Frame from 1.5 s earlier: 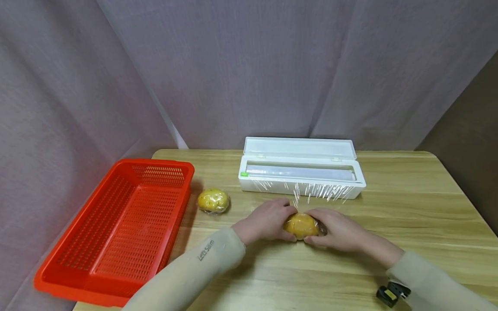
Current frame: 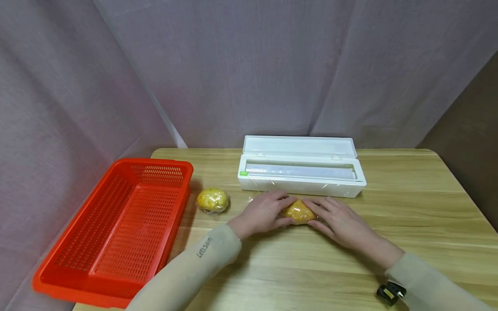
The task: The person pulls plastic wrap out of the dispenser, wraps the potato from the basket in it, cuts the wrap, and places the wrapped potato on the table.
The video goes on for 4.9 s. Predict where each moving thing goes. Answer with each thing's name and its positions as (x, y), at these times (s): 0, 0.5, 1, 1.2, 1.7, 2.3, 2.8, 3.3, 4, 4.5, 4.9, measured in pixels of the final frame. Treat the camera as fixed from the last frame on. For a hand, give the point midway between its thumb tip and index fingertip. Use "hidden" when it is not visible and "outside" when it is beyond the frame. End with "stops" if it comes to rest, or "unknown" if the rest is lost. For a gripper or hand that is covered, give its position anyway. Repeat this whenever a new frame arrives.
clear plastic wrap sheet: (300, 199) (299, 201) (295, 208) (282, 212) stops
green slide cutter: (243, 173) (243, 173) (243, 173) (243, 173) (243, 173) (243, 173) (242, 173) (242, 174) (247, 173) (263, 174) (282, 176)
left hand: (304, 209) (301, 207) (271, 178) (260, 171) stops
right hand: (314, 209) (314, 212) (313, 209) (307, 200) (279, 177) (259, 173) (254, 172) (255, 173) (261, 172) (275, 172) (294, 174)

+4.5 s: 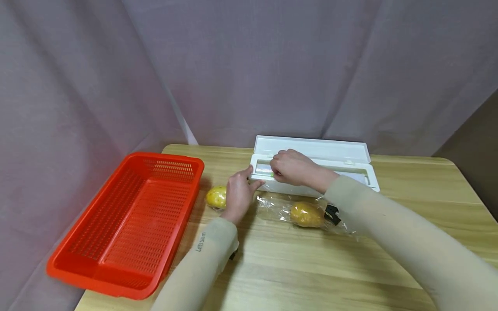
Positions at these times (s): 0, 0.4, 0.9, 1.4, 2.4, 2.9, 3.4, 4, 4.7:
green slide cutter: (273, 175) (292, 177) (323, 180) (353, 184) (371, 185) hidden hidden hidden hidden
left hand: (267, 173) (267, 173) (266, 173) (266, 174) (267, 173) (267, 173) (273, 179) (271, 184) (268, 197)
right hand: (285, 174) (305, 176) (334, 179) (364, 183) (384, 188) (360, 187) (365, 190) (366, 192) (373, 208)

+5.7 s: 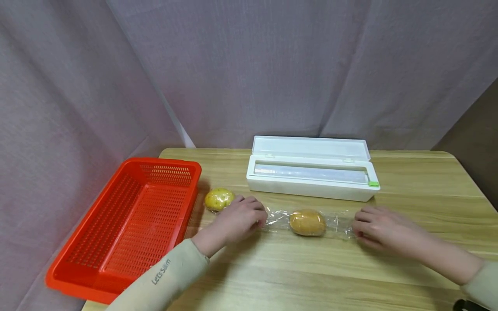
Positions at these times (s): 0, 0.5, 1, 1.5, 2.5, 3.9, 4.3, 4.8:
orange-brown potato: (307, 222) (307, 222) (308, 220) (309, 219) (310, 218) (313, 200) (314, 199) (314, 196)
clear plastic wrap sheet: (309, 222) (308, 220) (309, 220) (310, 219) (311, 218) (314, 202) (314, 201) (315, 198)
left hand: (268, 224) (271, 223) (302, 214) (314, 213) (318, 216) (320, 201) (321, 200) (322, 197)
right hand: (360, 235) (358, 234) (333, 217) (324, 213) (326, 223) (339, 190) (343, 188) (338, 184)

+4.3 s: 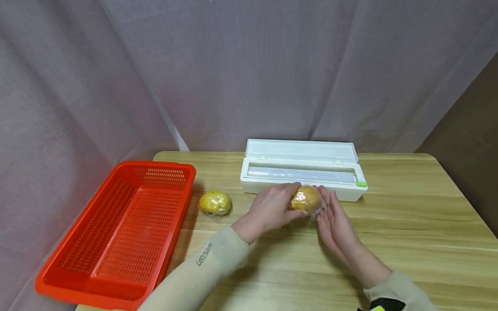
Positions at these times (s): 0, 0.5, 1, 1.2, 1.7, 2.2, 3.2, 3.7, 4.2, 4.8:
orange-brown potato: (305, 200) (306, 196) (307, 197) (307, 197) (300, 203) (297, 214) (292, 215) stops
clear plastic wrap sheet: (306, 201) (306, 199) (307, 198) (307, 198) (300, 204) (297, 215) (292, 216) stops
left hand: (312, 200) (313, 197) (314, 196) (315, 196) (308, 203) (304, 213) (292, 208) (286, 207) (289, 209) (292, 212)
right hand: (333, 188) (328, 185) (327, 185) (326, 185) (331, 188) (325, 196) (314, 207) (299, 213) stops

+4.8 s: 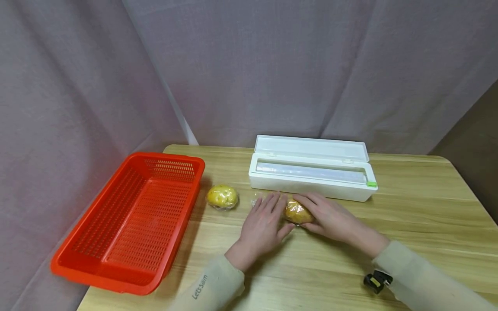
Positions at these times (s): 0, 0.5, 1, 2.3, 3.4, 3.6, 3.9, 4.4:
orange-brown potato: (300, 211) (299, 209) (300, 204) (293, 195) (288, 195) (288, 196) (286, 195) hidden
clear plastic wrap sheet: (297, 211) (298, 209) (298, 204) (292, 196) (288, 195) (288, 196) (286, 195) hidden
left hand: (299, 209) (296, 207) (294, 195) (286, 185) (281, 182) (282, 182) (272, 182) unknown
right hand: (304, 209) (305, 208) (305, 203) (299, 195) (294, 195) stops

